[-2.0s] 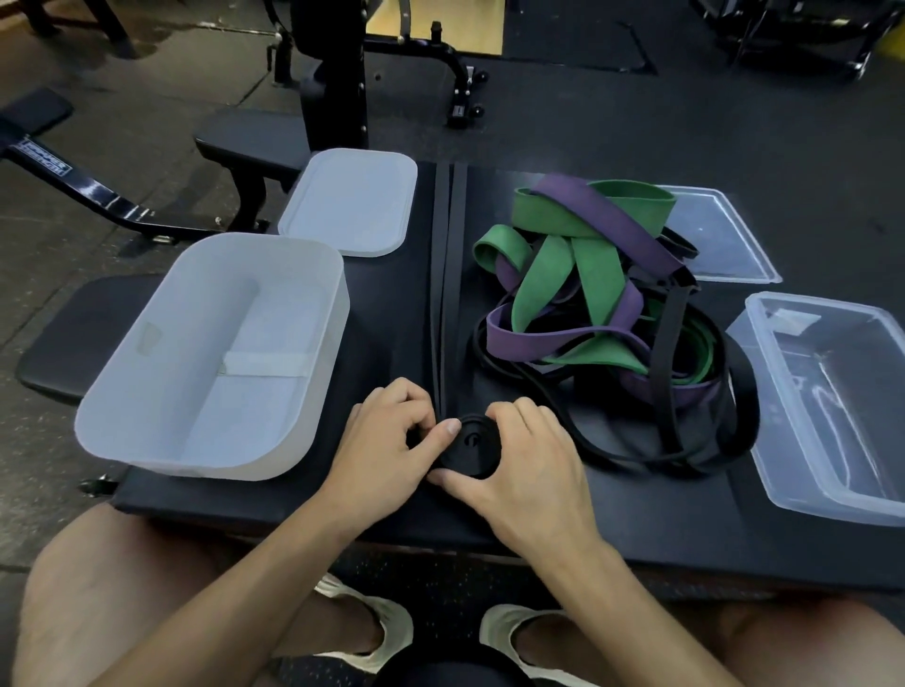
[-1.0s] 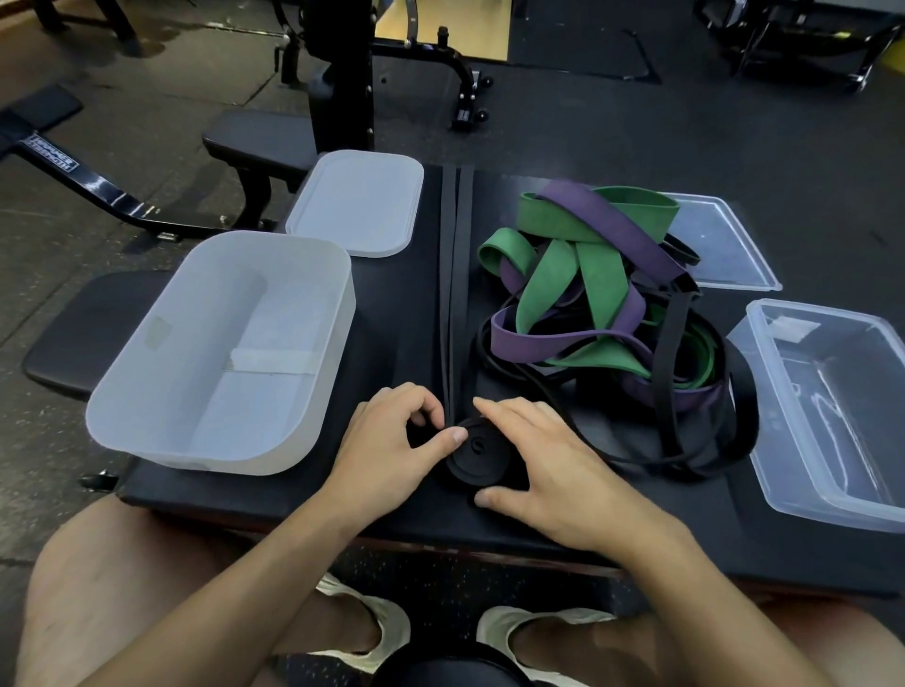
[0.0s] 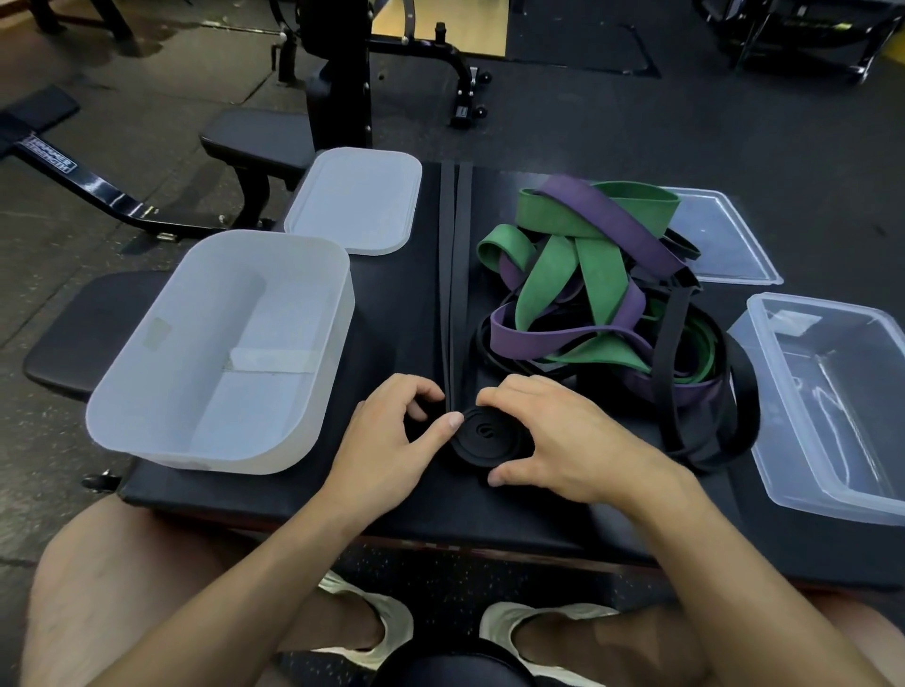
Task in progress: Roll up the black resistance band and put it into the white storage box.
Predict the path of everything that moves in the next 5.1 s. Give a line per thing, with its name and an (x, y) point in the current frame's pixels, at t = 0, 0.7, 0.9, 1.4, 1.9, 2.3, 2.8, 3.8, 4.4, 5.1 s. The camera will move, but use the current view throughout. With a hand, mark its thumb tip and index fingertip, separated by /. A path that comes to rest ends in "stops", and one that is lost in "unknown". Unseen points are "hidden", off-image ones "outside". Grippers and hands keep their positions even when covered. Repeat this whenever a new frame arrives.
left hand: (455, 417)/(445, 401) (466, 425)/(443, 415) (466, 425)/(443, 416) (463, 415)/(445, 416) (472, 430)/(446, 427) (473, 430)/(445, 429) (466, 417)/(445, 424) (466, 426)/(436, 443) (440, 403)/(441, 422) (457, 416)/(439, 433)
right hand: (485, 482)/(474, 402) (451, 480)/(515, 409) (429, 469)/(503, 431) (458, 485)/(495, 427) (490, 486)/(459, 396) (441, 483)/(511, 424) (472, 484)/(492, 405) (435, 472)/(509, 431) (482, 495)/(471, 397) (453, 504)/(512, 419)

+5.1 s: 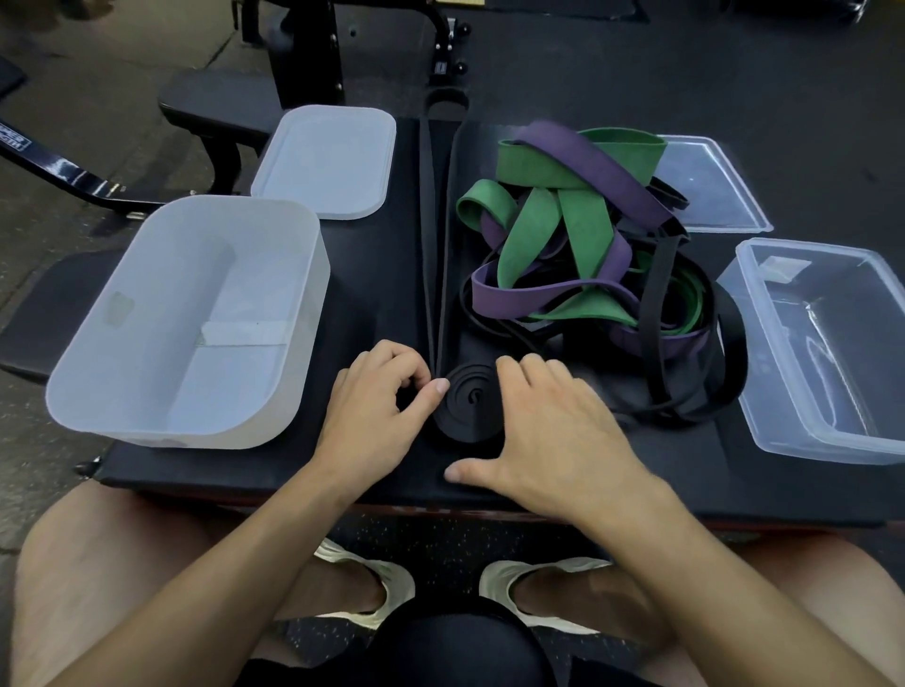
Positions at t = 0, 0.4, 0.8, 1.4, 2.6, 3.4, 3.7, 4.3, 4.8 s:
left hand: (442, 380)/(424, 397) (437, 374)/(429, 393) (430, 369)/(418, 393) (443, 382)/(420, 405) (439, 376)/(412, 413) (429, 372)/(420, 367) (437, 385)/(417, 389) (443, 394)/(409, 403) (426, 369)/(414, 382)
right hand: (439, 466)/(498, 380) (431, 441)/(487, 384) (469, 466)/(446, 362) (432, 454)/(501, 370) (458, 456)/(458, 331) (442, 448)/(469, 359) (474, 458)/(447, 334) (414, 451)/(493, 380) (453, 452)/(464, 352)

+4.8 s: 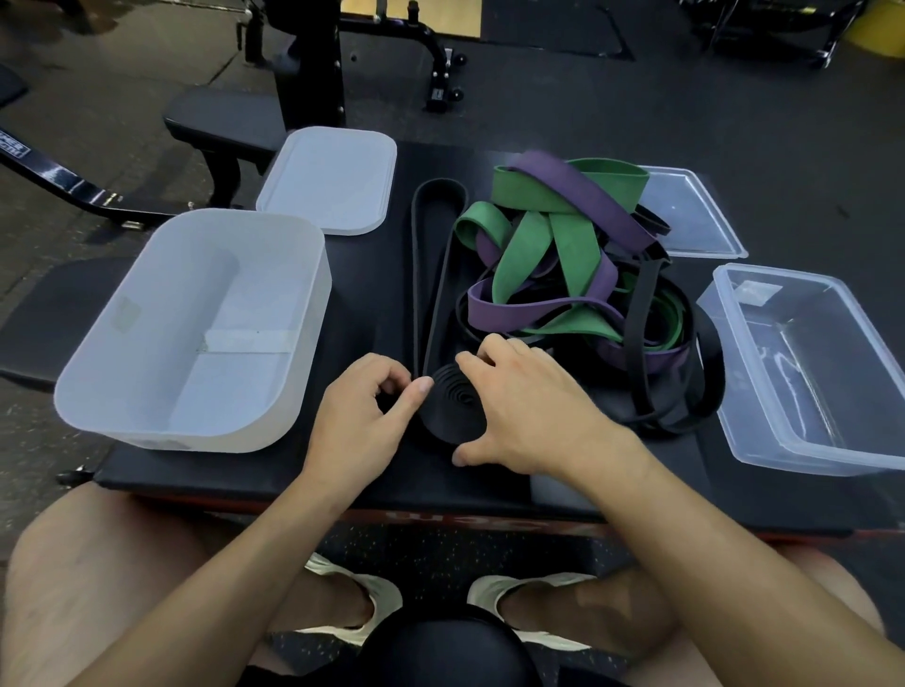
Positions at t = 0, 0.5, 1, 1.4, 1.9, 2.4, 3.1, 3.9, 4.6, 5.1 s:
right hand: (448, 459)/(459, 364) (485, 451)/(431, 350) (408, 437)/(489, 385) (449, 465)/(463, 344) (473, 470)/(436, 356) (421, 447)/(481, 384) (490, 451)/(456, 342) (421, 449)/(466, 363) (473, 461)/(447, 369) (428, 440)/(501, 347)

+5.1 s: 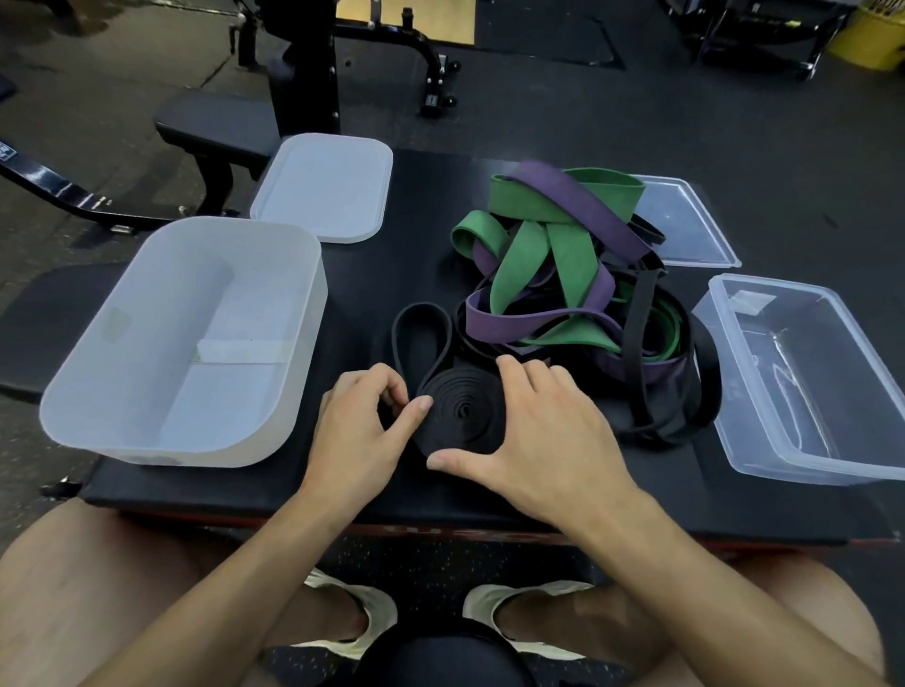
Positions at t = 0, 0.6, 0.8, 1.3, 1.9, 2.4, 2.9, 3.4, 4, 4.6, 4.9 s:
black resistance band: (460, 411) (450, 415) (455, 415) (454, 412) (446, 413) (446, 417) (446, 407) (352, 319) (239, 307) (235, 304) (243, 302)
left hand: (426, 398)/(403, 409) (422, 393)/(405, 394) (421, 393)/(407, 390) (423, 395)/(406, 398) (419, 392)/(410, 362) (436, 401)/(423, 367) (431, 391)/(417, 356) (289, 301)/(274, 261) (146, 314)/(130, 276) (137, 324)/(144, 298) (157, 311)/(154, 292)
right hand: (426, 455)/(499, 358) (439, 480)/(459, 355) (465, 485)/(448, 357) (431, 480)/(485, 351) (432, 472)/(466, 352) (448, 483)/(439, 339) (440, 478)/(442, 352) (305, 395)/(316, 266) (184, 348)/(215, 283) (178, 345)/(220, 283) (181, 349)/(238, 294)

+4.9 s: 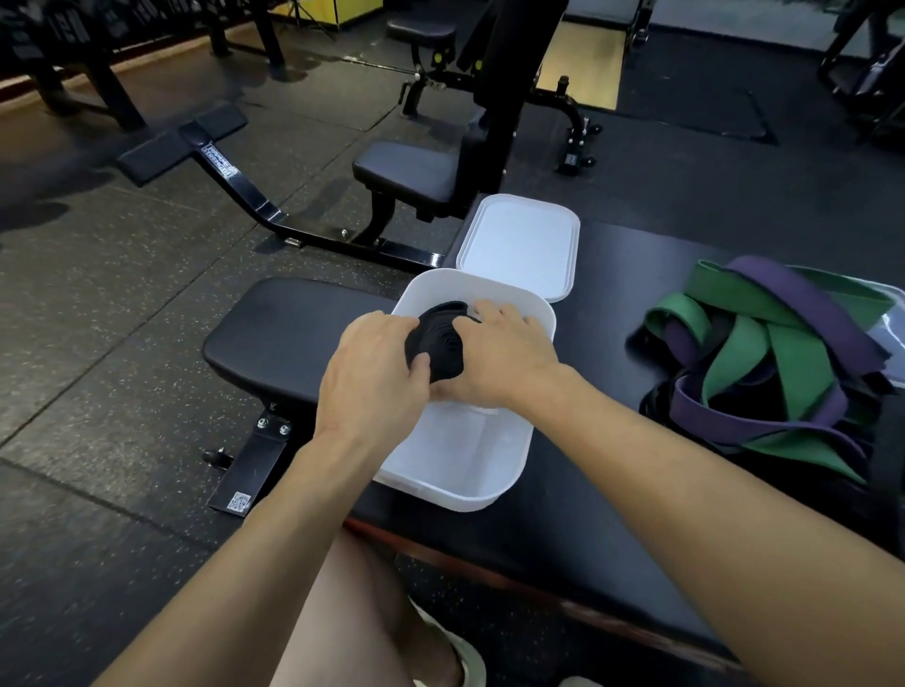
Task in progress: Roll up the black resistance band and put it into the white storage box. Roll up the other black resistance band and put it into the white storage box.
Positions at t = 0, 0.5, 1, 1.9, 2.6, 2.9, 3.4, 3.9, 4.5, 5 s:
black resistance band: (884, 460) (884, 460) (884, 460) (879, 481) (747, 420) (752, 406) (724, 344) (759, 341) (851, 241) (753, 326)
left hand: (417, 351)/(411, 332) (571, 354)/(572, 342) (723, 478)/(725, 448) (687, 477)/(704, 442) (718, 446)/(732, 374) (739, 412)/(758, 382) (694, 303)/(744, 288) (771, 305)/(839, 305) (766, 373)/(787, 344) (895, 381)/(746, 216)
right hand: (417, 384)/(456, 340) (609, 384)/(616, 366) (799, 463)/(791, 443) (728, 498)/(722, 471) (799, 457)/(764, 449) (788, 436)/(761, 427) (786, 433)/(786, 416) (797, 375)/(773, 370) outside (810, 290)/(810, 235)

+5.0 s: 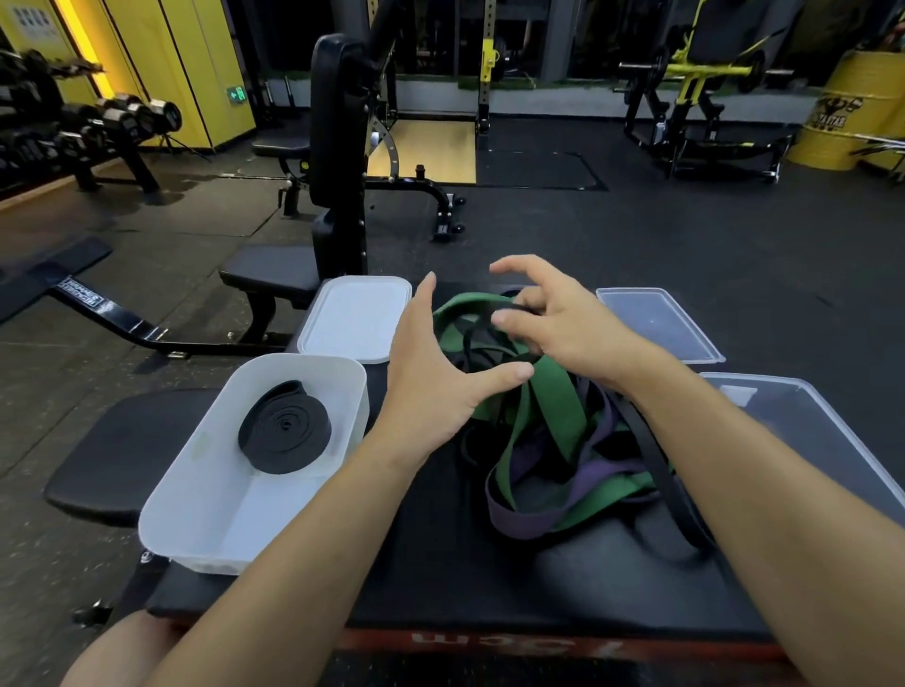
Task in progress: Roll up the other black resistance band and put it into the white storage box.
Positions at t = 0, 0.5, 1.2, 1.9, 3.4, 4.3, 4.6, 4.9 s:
black resistance band: (488, 347) (495, 313) (514, 227) (569, 83) (553, 192) (530, 242) (512, 250) (554, 212)
left hand: (535, 368)/(436, 272) (472, 306)/(481, 322) (454, 238)/(474, 245) (521, 124)/(534, 117) (509, 188)/(496, 193) (543, 152)/(543, 188) (504, 171)/(511, 197) (543, 175)/(546, 222)
right hand: (497, 315)/(489, 276) (528, 389)/(505, 342) (596, 230)/(587, 270) (673, 0)/(650, 46) (656, 96)/(639, 96) (576, 424)/(572, 398) (592, 292)/(603, 316) (605, 122)/(607, 124)

